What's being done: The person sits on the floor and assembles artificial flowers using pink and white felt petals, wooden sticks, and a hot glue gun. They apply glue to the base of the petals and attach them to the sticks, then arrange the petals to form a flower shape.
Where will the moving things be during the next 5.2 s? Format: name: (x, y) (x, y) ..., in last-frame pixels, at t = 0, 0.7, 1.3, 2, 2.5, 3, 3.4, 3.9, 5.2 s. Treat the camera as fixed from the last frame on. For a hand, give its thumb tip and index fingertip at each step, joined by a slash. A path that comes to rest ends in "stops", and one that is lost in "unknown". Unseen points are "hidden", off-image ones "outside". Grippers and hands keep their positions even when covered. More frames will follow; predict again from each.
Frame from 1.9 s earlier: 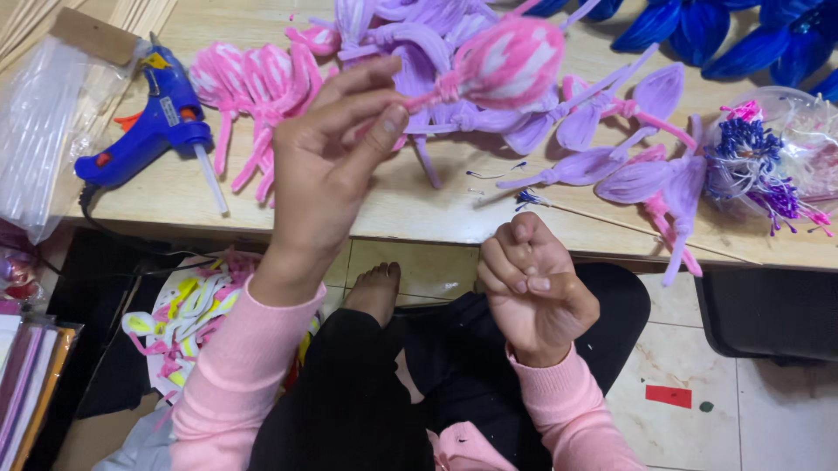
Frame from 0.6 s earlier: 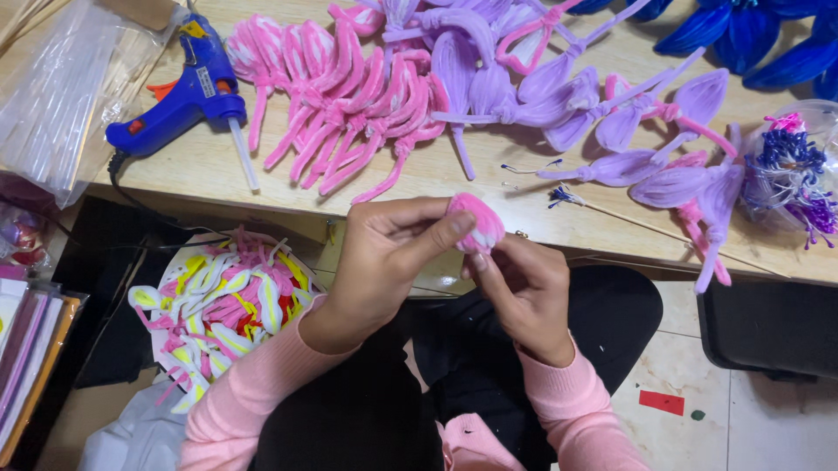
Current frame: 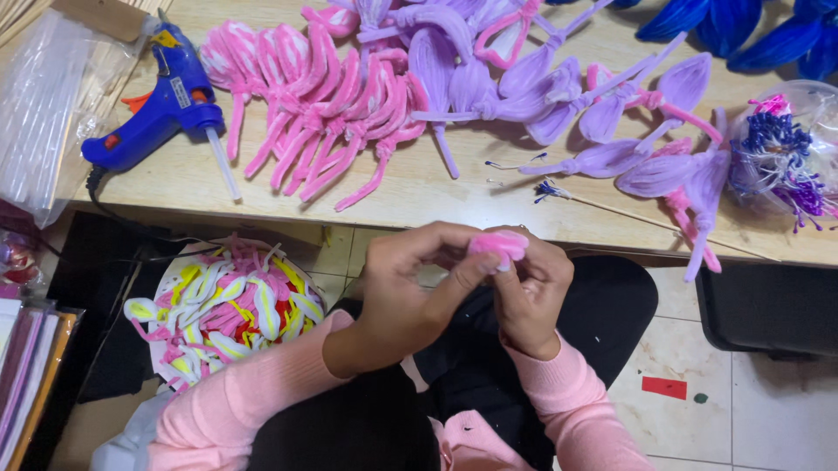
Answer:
pink and white petal: (498, 246) (460, 230) (460, 223) (469, 240) (467, 253) (454, 247) (447, 242) (447, 241) (470, 261)
left hand: (501, 252)/(498, 248) (451, 206)/(458, 216) (447, 206)/(452, 200) (461, 218)/(470, 219) (461, 223)/(475, 232) (460, 229)/(465, 222) (453, 216)/(457, 215) (456, 219)/(462, 215) (470, 264)/(470, 233)
right hand: (492, 245)/(480, 249) (470, 257)/(478, 259) (467, 253)/(463, 250) (467, 265)/(478, 253) (465, 280)/(471, 271) (466, 271)/(463, 260) (457, 261)/(459, 251) (445, 264)/(456, 252) (468, 268)/(474, 272)

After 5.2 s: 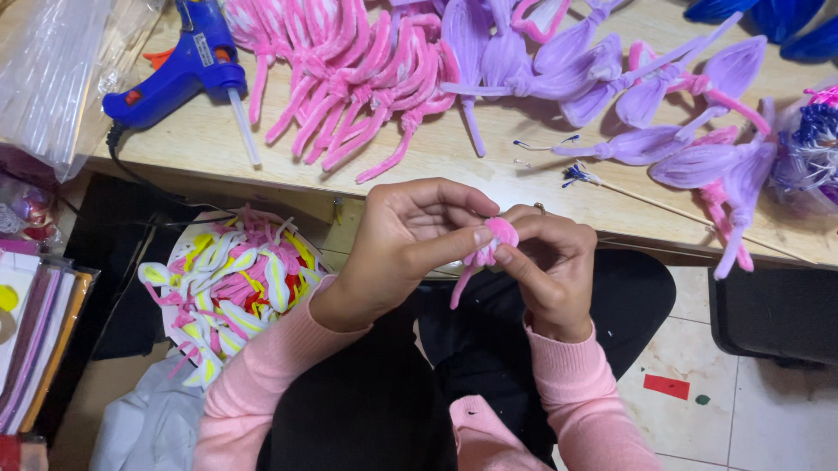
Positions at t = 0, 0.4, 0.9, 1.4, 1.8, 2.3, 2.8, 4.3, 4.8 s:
pink and white petal: (492, 241) (487, 227) (483, 228) (489, 230) (478, 235) (477, 217) (482, 211) (481, 231) (476, 234)
left hand: (494, 242)/(496, 211) (477, 216)/(475, 197) (479, 236)/(489, 198) (482, 231)/(491, 206) (487, 232)/(488, 216) (480, 233)/(482, 185) (483, 224)/(485, 168) (477, 196)/(481, 208) (471, 198)/(474, 205)
right hand: (489, 248)/(495, 253) (478, 251)/(489, 244) (477, 246)/(481, 243) (476, 251)/(487, 253) (461, 274)/(480, 260) (478, 250)/(487, 235) (480, 242)/(495, 232) (473, 260)/(484, 248) (460, 269)/(474, 254)

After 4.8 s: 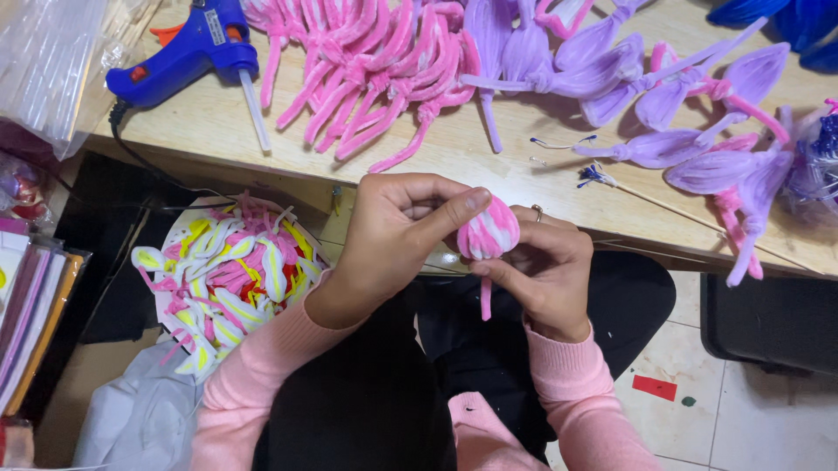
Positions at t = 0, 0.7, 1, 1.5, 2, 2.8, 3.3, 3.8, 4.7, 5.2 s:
pink and white petal: (487, 229) (483, 232) (483, 248) (513, 285) (514, 304) (472, 227) (471, 220) (507, 205) (489, 189) (540, 181)
left hand: (485, 192)/(487, 200) (492, 210)/(493, 202) (497, 219)/(499, 210) (510, 279)/(538, 258) (525, 289)/(541, 282) (481, 190)/(490, 199) (470, 179)/(478, 199) (495, 245)/(507, 223) (468, 201)/(468, 200) (187, 104)/(193, 59)
right hand: (469, 264)/(483, 249) (482, 272)/(498, 252) (479, 273)/(504, 270) (520, 309)/(519, 297) (530, 315)/(520, 300) (469, 260)/(479, 243) (471, 250)/(477, 235) (515, 228)/(499, 213) (450, 243)/(458, 226) (507, 229)/(509, 225)

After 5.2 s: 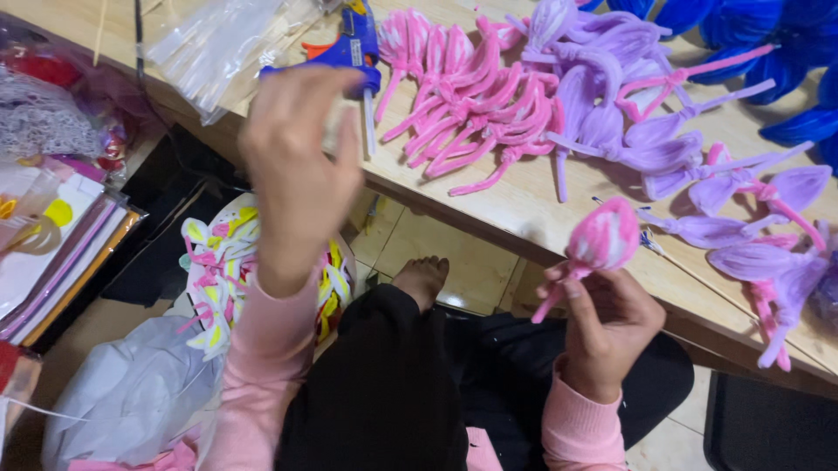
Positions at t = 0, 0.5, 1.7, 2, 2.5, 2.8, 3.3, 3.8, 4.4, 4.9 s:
pink and white petal: (604, 237) (653, 234) (580, 226) (556, 212) (421, 17) (436, 52) (489, 115) hidden hidden hidden
bunch of nested pink petals: (487, 110) (487, 110) (487, 110) (487, 110) (487, 110) (487, 110) (526, 144) (532, 143) (522, 138) (524, 122)
left hand: (343, 109)/(361, 77) (339, 95)/(336, 52) (554, 264)/(554, 203) (553, 241)/(556, 181) (430, 44)/outside (432, 63)/(459, 12) (498, 135)/(507, 80) (523, 144)/(503, 82) (495, 155)/(501, 87) (466, 137)/(462, 57)
right hand: (564, 273)/(565, 270) (605, 269)/(636, 249) (542, 279)/(577, 240) (525, 283)/(560, 232) (535, 247)/(538, 202) (532, 211)/(538, 163) (539, 179)/(579, 135) (540, 163)/(558, 148) (511, 173)/(545, 110) (492, 169)/(580, 95)

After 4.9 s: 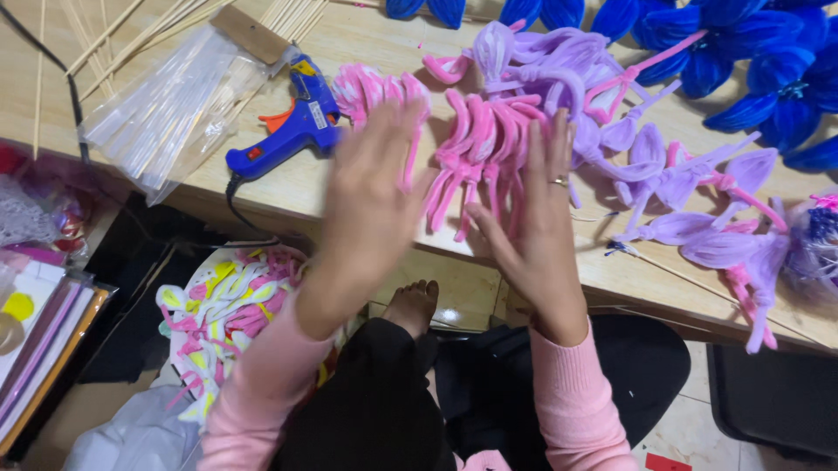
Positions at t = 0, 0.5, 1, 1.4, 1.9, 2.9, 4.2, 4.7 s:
blue hot glue gun: (305, 123) (309, 118) (255, 90) (246, 82) (244, 65) (286, 139) (293, 134) (293, 134)
bunch of nested pink petals: (488, 150) (505, 143) stops
left hand: (435, 170)/(419, 99) (322, 150)/(293, 115) (295, 128)/(283, 110) (293, 113)/(271, 99) (300, 104)/(296, 62) (265, 151)/(248, 113) (430, 311)/(440, 283) (710, 214)/(702, 219)
right hand: (466, 197)/(537, 120) (578, 228)/(552, 237) (363, 130)/(358, 120) (331, 265)/(310, 184) (382, 289)/(355, 207) (529, 367)/(520, 344) (491, 330)/(500, 316) (472, 343)/(479, 325)

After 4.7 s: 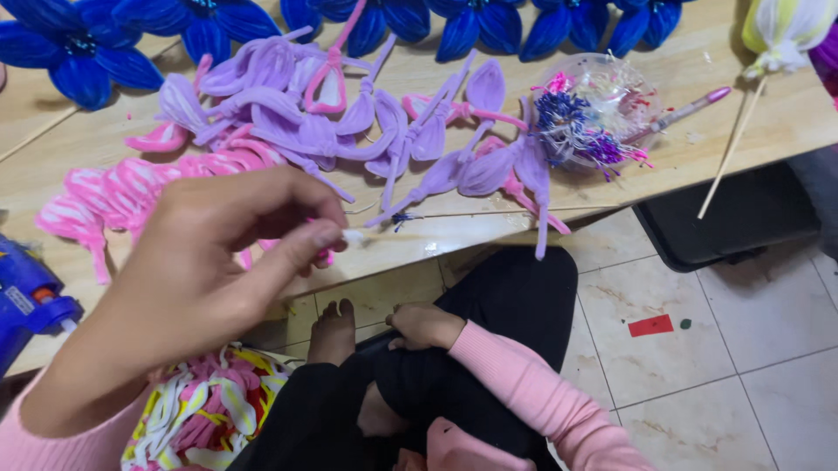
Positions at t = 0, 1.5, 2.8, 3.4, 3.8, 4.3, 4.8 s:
blue hot glue gun: (21, 298) (21, 298) (21, 298) (21, 298) (28, 290) outside outside
wooden stick with pink stamens: (356, 237) (507, 369) (295, 304) (352, 187) stops
left hand: (330, 226)/(335, 230) (495, 375)/(500, 372) (289, 299)/(294, 300) (67, 288)/(66, 284) (5, 314)/outside (8, 344)/outside outside
right hand: (391, 349)/(394, 327) (511, 375)/(513, 350) (312, 346)/(309, 348) (358, 210)/(363, 216) (364, 228)/(383, 223) (480, 274)/(481, 285) (487, 273)/(483, 290)

